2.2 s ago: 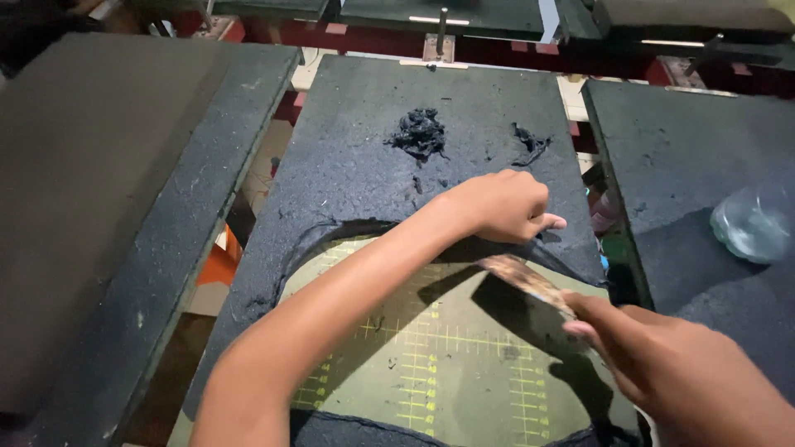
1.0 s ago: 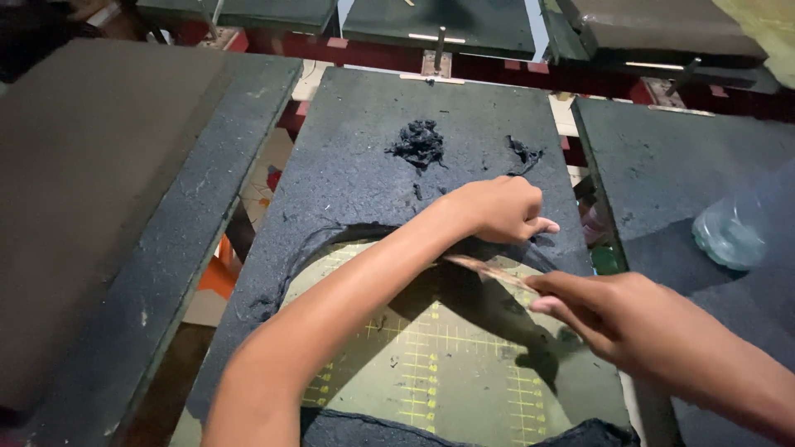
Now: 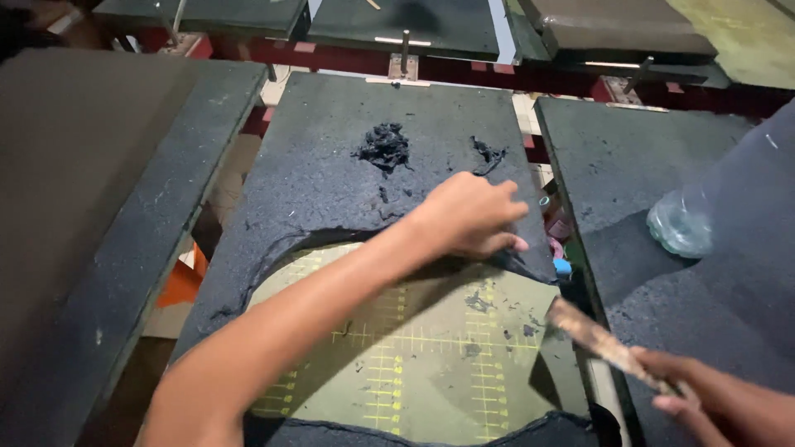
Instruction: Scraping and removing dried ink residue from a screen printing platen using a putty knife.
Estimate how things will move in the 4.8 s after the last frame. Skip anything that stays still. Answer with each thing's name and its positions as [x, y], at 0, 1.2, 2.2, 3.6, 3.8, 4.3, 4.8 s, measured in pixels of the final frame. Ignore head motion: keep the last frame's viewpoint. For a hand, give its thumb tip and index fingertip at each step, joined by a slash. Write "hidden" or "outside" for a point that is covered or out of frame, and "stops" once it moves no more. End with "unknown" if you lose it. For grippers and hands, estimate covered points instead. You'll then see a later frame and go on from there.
putty knife with white handle: [621, 358] [539, 328] [551, 319] [508, 368] [434, 341] [310, 283] [305, 291]
dark sheet of dried ink: [395, 209] [409, 217] [394, 214] [401, 225] [398, 218] [389, 220] [380, 202]
left hand: [526, 251]/[506, 217] [555, 260]/[520, 258] [558, 261]/[529, 254] [296, 253]/[292, 254] [293, 246]/[288, 240] [286, 237]/[264, 234] [286, 237]/[266, 233]
right hand: [654, 396]/[631, 355] [560, 370]/[548, 322] [578, 362]/[555, 315] [567, 422]/[529, 358] [486, 426]/[455, 340] [365, 295]/[367, 309] [293, 334]/[285, 299]

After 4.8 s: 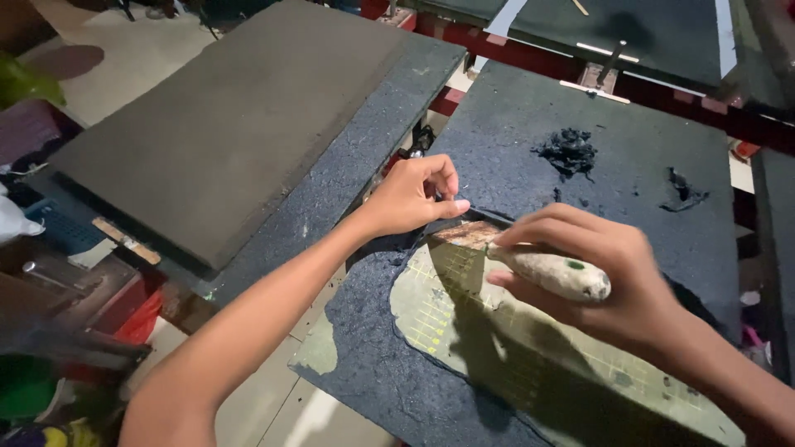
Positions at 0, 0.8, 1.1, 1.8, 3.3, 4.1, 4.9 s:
putty knife with white handle: [515, 255] [512, 280] [504, 288] [507, 289] [510, 292] [504, 309] [500, 310]
dark sheet of dried ink: [571, 202] [562, 212] [563, 219] stops
right hand: [493, 287]/[493, 256] [501, 252]/[470, 239] [494, 258]/[466, 242] [505, 270]/[465, 237] [519, 278]/[475, 236] [508, 286]/[474, 247] [504, 288]/[463, 250]

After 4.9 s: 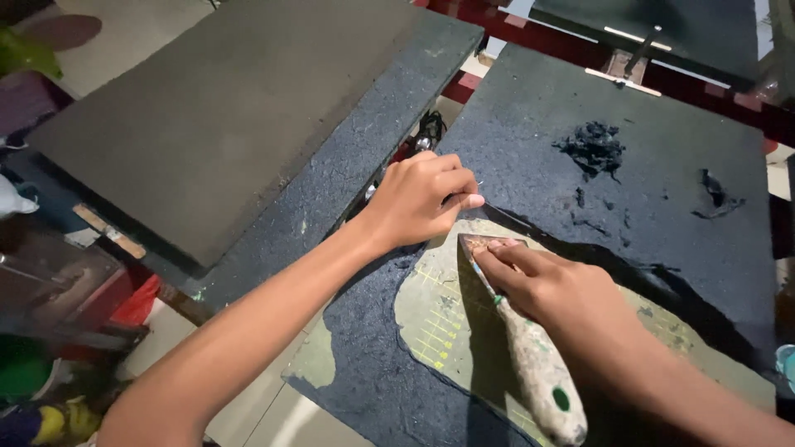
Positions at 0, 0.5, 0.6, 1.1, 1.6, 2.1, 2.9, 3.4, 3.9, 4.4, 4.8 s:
putty knife with white handle: [513, 320] [520, 295] [518, 295] [518, 305] [556, 316] [533, 295] [519, 306] [543, 281] [525, 304] [517, 314] [514, 315]
left hand: [478, 197]/[463, 198] [480, 195]/[465, 197] [481, 194]/[466, 197] [474, 198]/[473, 184] [490, 215]/[489, 176] [437, 240]/[413, 234] [437, 232]/[402, 224] [435, 225]/[402, 226] [441, 228]/[404, 232] [429, 226]/[413, 234] [427, 228]/[415, 234]
right hand: [518, 296]/[475, 253] [513, 279]/[467, 244] [508, 272]/[471, 244] [493, 276]/[461, 255] [503, 312]/[466, 301] [465, 280]/[445, 277] [457, 274]/[440, 273] [530, 285]/[463, 259] [466, 271]/[452, 274] [464, 270]/[451, 271] [459, 271]/[455, 271]

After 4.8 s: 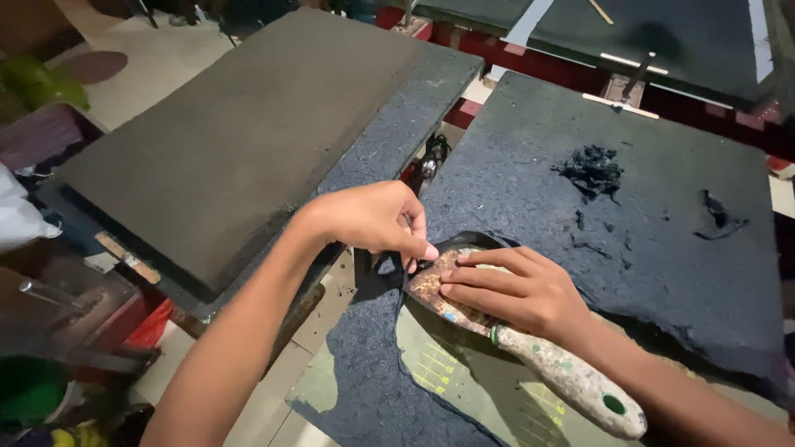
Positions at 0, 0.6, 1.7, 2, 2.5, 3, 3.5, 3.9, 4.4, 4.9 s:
putty knife with white handle: [512, 339] [489, 353] [490, 349] [477, 352] [482, 338] [495, 318] [491, 320] [493, 322] [492, 302] [562, 253]
dark sheet of dried ink: [586, 248] [588, 244] [593, 246] [594, 250] [589, 249] [590, 250] [584, 252] [590, 249] [615, 246] [590, 218]
left hand: [426, 253]/[415, 259] [447, 245]/[400, 257] [430, 247]/[408, 254] [432, 218]/[406, 229] [433, 202]/[422, 205] [449, 196]/[429, 210] [455, 187]/[437, 197] [468, 195]/[435, 198] [459, 226]/[394, 221] [428, 246]/[393, 236]
right hand: [457, 295]/[453, 295] [471, 317]/[451, 292] [471, 294]/[468, 280] [465, 309]/[459, 292] [469, 288]/[468, 274] [482, 271]/[453, 246] [479, 274]/[444, 254] [472, 275]/[448, 252] [499, 255]/[469, 229] [525, 259]/[489, 216]

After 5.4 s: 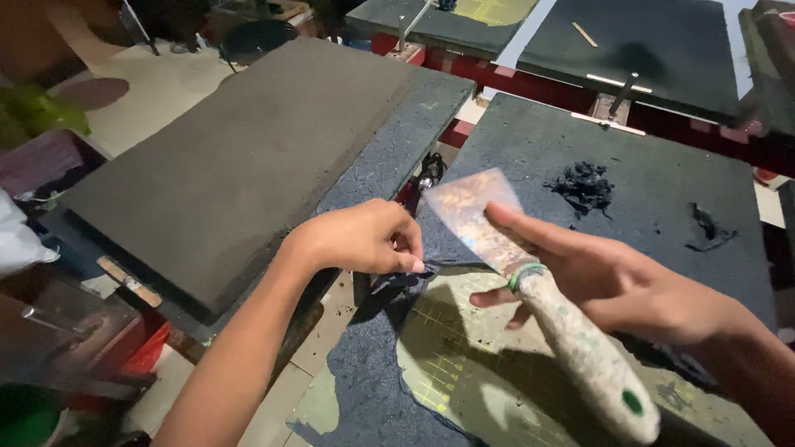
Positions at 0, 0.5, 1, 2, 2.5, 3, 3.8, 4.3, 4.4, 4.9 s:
putty knife with white handle: [538, 288] [490, 279] [468, 279] [454, 284] [454, 288] [452, 285] [471, 311] [455, 299] [446, 288] [589, 293]
dark sheet of dried ink: [584, 236] [581, 261] [578, 260] [575, 258] [576, 259] [574, 262] [575, 260] [573, 260] [572, 261] [570, 266]
left hand: [420, 264]/[409, 271] [426, 264]/[400, 274] [419, 250]/[393, 276] [404, 271]/[386, 293] [405, 272]/[381, 292] [406, 276]/[381, 296] [403, 275]/[379, 300] [397, 274]/[382, 304] [400, 276]/[384, 308] [376, 268]/[392, 293]
right hand: [559, 312]/[487, 211] [479, 288]/[500, 206] [452, 279]/[466, 230] [441, 288]/[442, 262] [438, 285]/[447, 276] [440, 287]/[443, 265] [454, 312]/[456, 285] [445, 309]/[448, 279] [432, 292]/[435, 267] [569, 303]/[571, 249]

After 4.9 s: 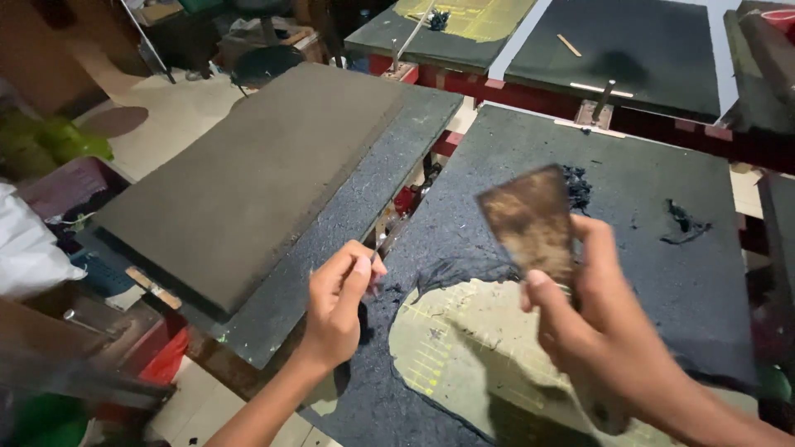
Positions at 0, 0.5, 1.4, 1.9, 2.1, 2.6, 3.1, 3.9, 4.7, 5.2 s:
putty knife with white handle: [550, 276] [554, 353] [559, 344] [556, 343] [562, 342] [570, 350] [553, 342] [497, 338] [484, 301] [557, 311]
dark sheet of dried ink: [547, 248] [547, 248] [547, 248] [547, 248] [547, 248] [547, 248] [558, 262] [564, 260] stops
small black ink scrap: [375, 283] [467, 211] [569, 179] [575, 180] hidden hidden hidden hidden hidden hidden
left hand: [363, 260]/[380, 283] [471, 210]/[477, 190] [584, 188]/[533, 176] [577, 165]/[575, 173] [586, 173]/[601, 129] [471, 305]/[462, 259] [469, 240]/[457, 243] [470, 245]/[464, 247] [468, 232]/[447, 232] [465, 231]/[443, 237]
right hand: [532, 284]/[535, 238] [552, 341]/[533, 315] [550, 338]/[527, 312] [548, 341]/[528, 310] [548, 344]/[531, 310] [556, 345]/[536, 307] [551, 342]/[528, 303] [514, 372]/[497, 339] [510, 328]/[482, 298] [575, 348]/[555, 304]

